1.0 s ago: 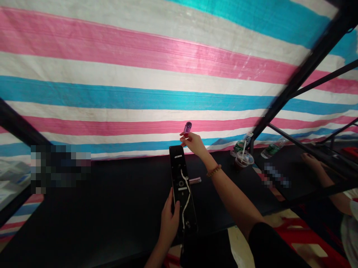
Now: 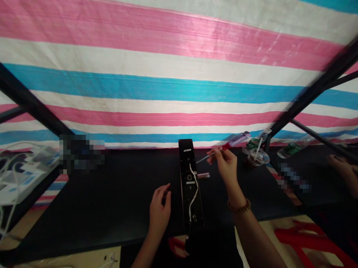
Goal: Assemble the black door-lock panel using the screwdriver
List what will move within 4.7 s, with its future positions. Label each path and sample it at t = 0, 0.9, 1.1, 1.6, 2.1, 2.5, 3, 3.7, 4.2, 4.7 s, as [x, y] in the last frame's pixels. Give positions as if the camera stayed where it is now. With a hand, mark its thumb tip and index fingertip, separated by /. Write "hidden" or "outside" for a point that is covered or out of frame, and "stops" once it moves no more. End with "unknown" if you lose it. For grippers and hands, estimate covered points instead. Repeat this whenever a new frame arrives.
screwdriver with purple and red handle: [224, 148] [224, 197] [229, 201] [232, 204] [230, 200] [224, 179] [200, 174] [189, 161] stops
left hand: [168, 192]/[169, 185] [180, 198]/[178, 198] [178, 202]/[175, 199] [179, 208]/[176, 205] [180, 211]/[175, 215] [181, 185]/[175, 175] [184, 186]/[181, 179] [184, 190]/[180, 180] stops
right hand: [214, 149]/[211, 153] [212, 197]/[206, 197] [216, 201]/[211, 202] [219, 204]/[213, 205] [223, 200]/[217, 201] [209, 176]/[203, 178] [188, 173]/[186, 174] [183, 168]/[182, 167] [183, 167]/[183, 168] [181, 168]/[184, 165]

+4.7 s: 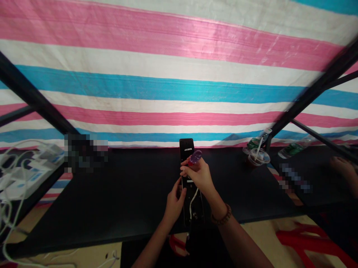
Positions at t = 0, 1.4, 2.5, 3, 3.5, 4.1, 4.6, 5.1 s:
screwdriver with purple and red handle: [192, 161] [193, 161] [191, 159] [191, 161] [188, 157] [205, 168] [227, 195] [217, 171]
left hand: [185, 187]/[182, 178] [185, 188]/[182, 178] [185, 188]/[182, 178] [185, 188]/[182, 178] [185, 188]/[182, 178] [183, 173]/[183, 170] [183, 171]/[185, 169] [183, 175]/[186, 173]
right hand: [182, 165]/[185, 163] [184, 164]/[185, 163] [184, 161]/[184, 163] [182, 163]/[185, 161] [182, 164]/[183, 161] [194, 165]/[195, 168] [226, 181]/[224, 184] [217, 178]/[217, 173]

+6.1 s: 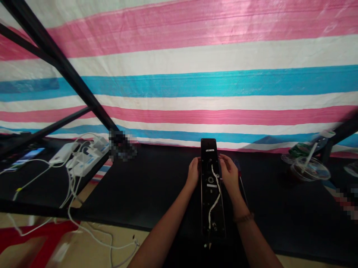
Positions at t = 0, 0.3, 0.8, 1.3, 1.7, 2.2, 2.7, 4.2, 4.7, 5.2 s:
left hand: [197, 159]/[203, 162] [200, 155]/[205, 160] [203, 156]/[207, 158] [203, 156]/[208, 164] stops
right hand: [222, 162]/[220, 158] [217, 153]/[213, 155] [216, 154]/[214, 158] stops

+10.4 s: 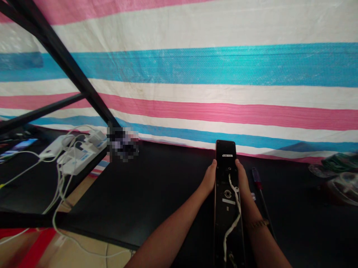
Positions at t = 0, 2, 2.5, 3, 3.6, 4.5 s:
left hand: [215, 159]/[226, 164] [135, 137]/[102, 133] [134, 137]/[102, 136] [134, 138]/[104, 134] [135, 139]/[105, 137] [222, 171]/[215, 158]

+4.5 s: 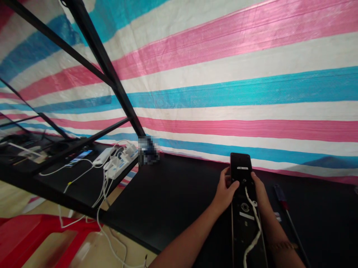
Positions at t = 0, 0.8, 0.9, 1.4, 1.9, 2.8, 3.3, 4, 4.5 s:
screwdriver with purple and red handle: [286, 210] [286, 210] [286, 210] [288, 213] [282, 208] [266, 194] [260, 195] [247, 190] [253, 195]
left hand: [239, 183]/[231, 170] [237, 182]/[234, 185] [237, 182]/[234, 185] [236, 180]/[235, 184] [239, 183]/[237, 183] [235, 191]/[238, 181] [236, 191]/[237, 180] [237, 191]/[238, 181] [238, 194]/[238, 181]
right hand: [249, 173]/[245, 178] [249, 172]/[245, 179] [249, 172]/[245, 179] [286, 205]/[295, 214] unknown

